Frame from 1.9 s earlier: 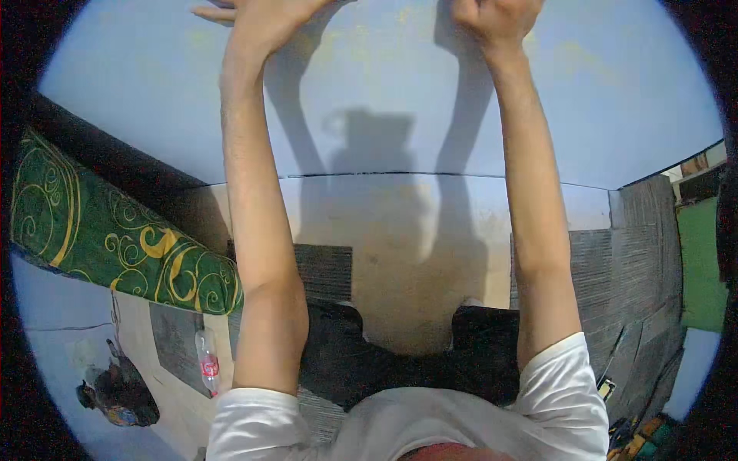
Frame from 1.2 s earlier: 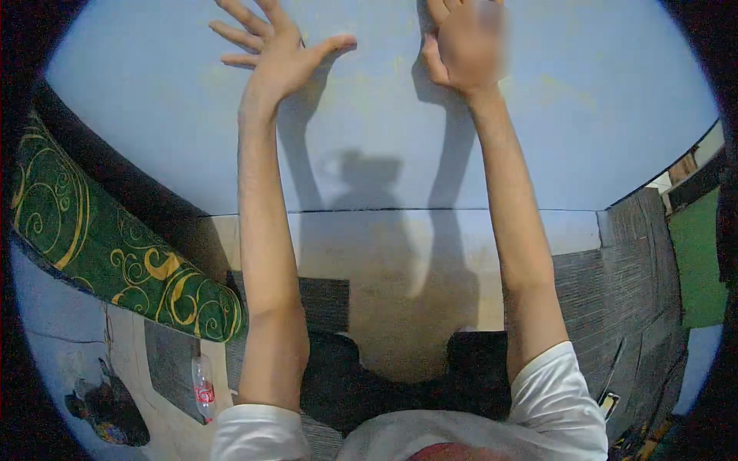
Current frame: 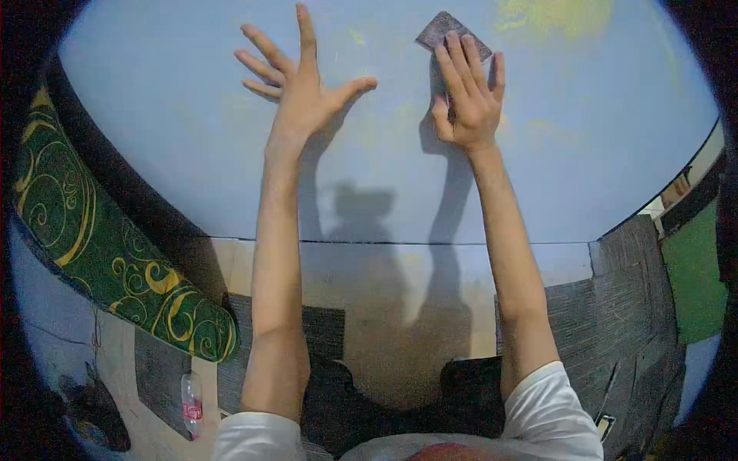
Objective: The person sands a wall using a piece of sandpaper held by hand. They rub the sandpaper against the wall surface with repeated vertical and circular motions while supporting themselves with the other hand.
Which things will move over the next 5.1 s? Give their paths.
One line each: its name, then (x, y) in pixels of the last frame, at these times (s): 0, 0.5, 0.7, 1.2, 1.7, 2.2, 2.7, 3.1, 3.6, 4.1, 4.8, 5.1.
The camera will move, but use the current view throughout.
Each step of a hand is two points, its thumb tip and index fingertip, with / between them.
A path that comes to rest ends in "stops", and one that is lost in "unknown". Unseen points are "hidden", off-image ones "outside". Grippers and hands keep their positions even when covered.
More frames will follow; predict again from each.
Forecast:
folded purple-gray sandpaper: (452, 40) (475, 34) (453, 39) (454, 39) (452, 39) (424, 41) (441, 36) (364, 28) (380, 40) (375, 44) (456, 56) (466, 50)
left hand: (376, 89)/(298, 12) (374, 89)/(300, 12) (375, 90)/(297, 12) (374, 92)/(298, 14) (373, 90)/(298, 14) (376, 85)/(303, 15) (367, 68)/(323, 10) (384, 37)/(381, 8) (354, 22)/(382, 30) (358, 31)/(380, 32) (349, 82)/(281, 16) (354, 87)/(278, 14)
right hand: (446, 94)/(438, 48) (454, 90)/(454, 43) (450, 94)/(441, 48) (448, 94)/(437, 49) (447, 93)/(436, 50) (433, 94)/(419, 51) (450, 70)/(442, 40) (403, 72)/(385, 36) (392, 78)/(365, 47) (387, 94)/(361, 71) (445, 83)/(439, 48) (447, 87)/(447, 47)

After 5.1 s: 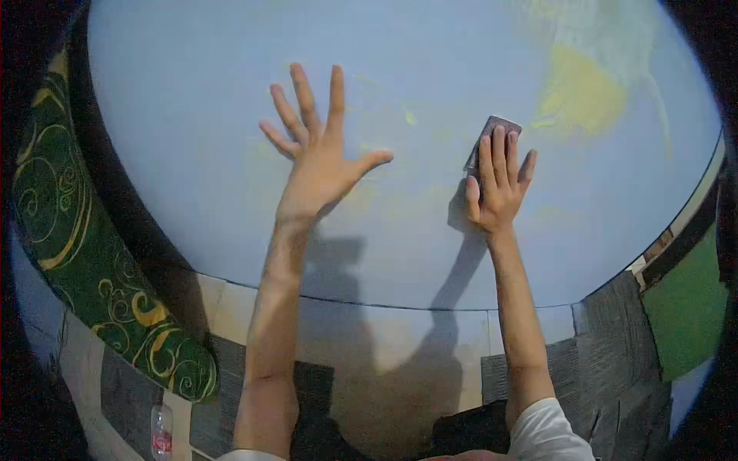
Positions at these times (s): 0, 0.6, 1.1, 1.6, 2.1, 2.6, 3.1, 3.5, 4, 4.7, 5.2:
folded purple-gray sandpaper: (495, 142) (479, 148) (483, 143) (466, 131) outside hidden hidden hidden hidden hidden hidden
left hand: (389, 163)/(336, 71) (383, 161)/(334, 81) (381, 169)/(341, 96) (382, 160)/(344, 91) (309, 36)/outside unknown
right hand: (472, 174)/(479, 136) (467, 176)/(468, 144) (462, 167)/(460, 139) (458, 159)/(457, 128) outside unknown

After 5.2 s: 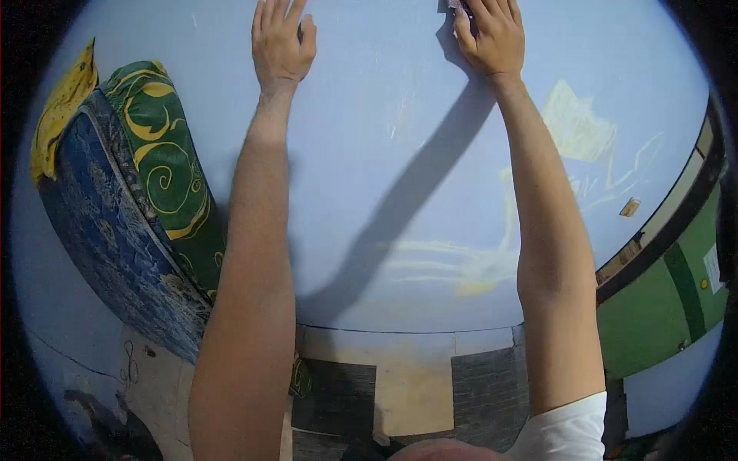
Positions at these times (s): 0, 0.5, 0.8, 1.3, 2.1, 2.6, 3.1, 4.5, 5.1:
folded purple-gray sandpaper: (458, 3) (466, 5) outside outside outside outside hidden hidden hidden
left hand: (308, 19)/outside (302, 17)/outside (296, 17)/outside (296, 19)/outside (293, 20)/outside (293, 18)/outside (294, 16)/outside (292, 17)/outside (286, 20)/outside
right hand: (463, 11)/outside (466, 19)/outside (458, 14)/outside (475, 16)/outside (468, 26)/outside (466, 28)/outside (472, 27)/outside (464, 31)/outside (467, 31)/outside

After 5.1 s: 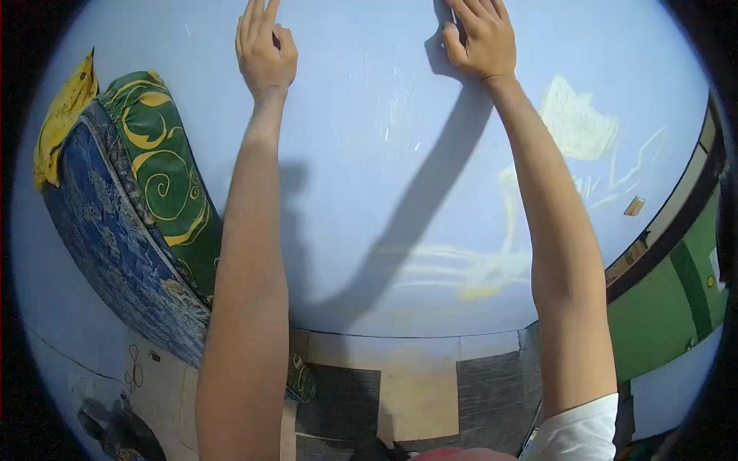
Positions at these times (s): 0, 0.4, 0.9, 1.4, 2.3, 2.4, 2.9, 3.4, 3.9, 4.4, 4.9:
folded purple-gray sandpaper: hidden outside outside outside (446, 4) stops
right hand: (456, 27)/outside (457, 29)/outside (447, 53)/outside (447, 55)/outside (446, 60)/(435, 7) (448, 60)/(435, 6) (451, 60)/(437, 5) (450, 60)/(436, 6) (450, 57)/(432, 7) stops

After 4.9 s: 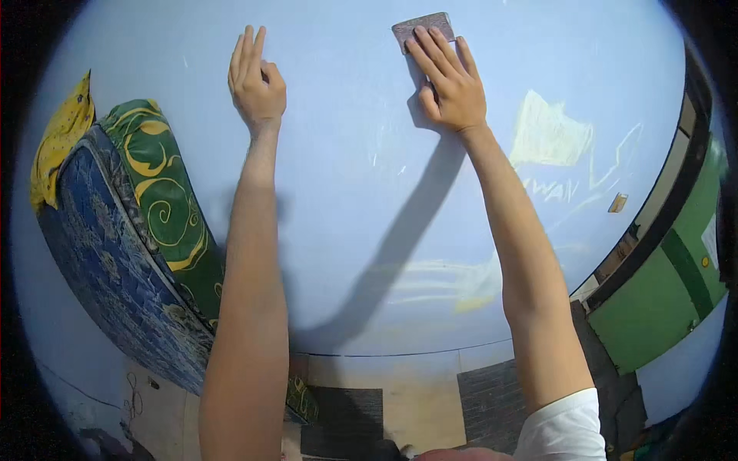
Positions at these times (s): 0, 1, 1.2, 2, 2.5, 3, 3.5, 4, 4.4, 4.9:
folded purple-gray sandpaper: (423, 32) (426, 33) (425, 34) (421, 29) (369, 10) (365, 9) (357, 24) (365, 18) (365, 17) (405, 1)
left hand: (261, 62)/(267, 29) (262, 63)/(266, 29) (264, 62)/(268, 29) (274, 61)/(275, 28) stops
right hand: (428, 85)/(410, 40) (429, 86)/(410, 40) (430, 85)/(412, 39) (427, 77)/(410, 30) (378, 73)/(349, 36) (370, 75)/(342, 39) (380, 78)/(349, 37) (386, 74)/(350, 35) (388, 74)/(351, 35) (395, 62)/(373, 15)

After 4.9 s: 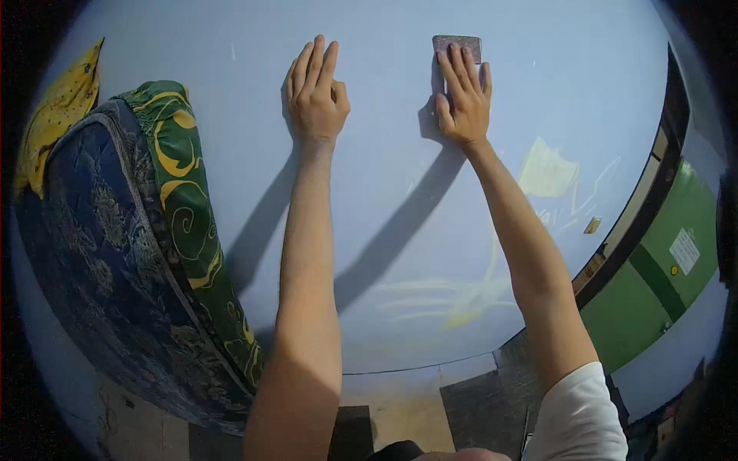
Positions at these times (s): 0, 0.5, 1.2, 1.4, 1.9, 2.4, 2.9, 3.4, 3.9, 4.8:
folded purple-gray sandpaper: (457, 51) (441, 55) (427, 57) (429, 58) (438, 53) (403, 70) (420, 61) (420, 61) (409, 69) (422, 63)
left hand: (325, 79)/(335, 46) (326, 78)/(337, 46) (326, 78)/(336, 45) (326, 78)/(335, 46) (343, 71)/(336, 44) (335, 73)/(334, 43) (331, 77)/(336, 44) (346, 72)/(330, 44) (333, 72)/(337, 47) (326, 74)/(331, 46)
right hand: (435, 102)/(429, 58) (434, 106)/(426, 61) (428, 113)/(418, 68) (428, 111)/(420, 65) (433, 107)/(425, 61) (426, 121)/(401, 78) (429, 115)/(409, 72) (430, 117)/(408, 75) (428, 119)/(404, 79) (426, 119)/(409, 75)

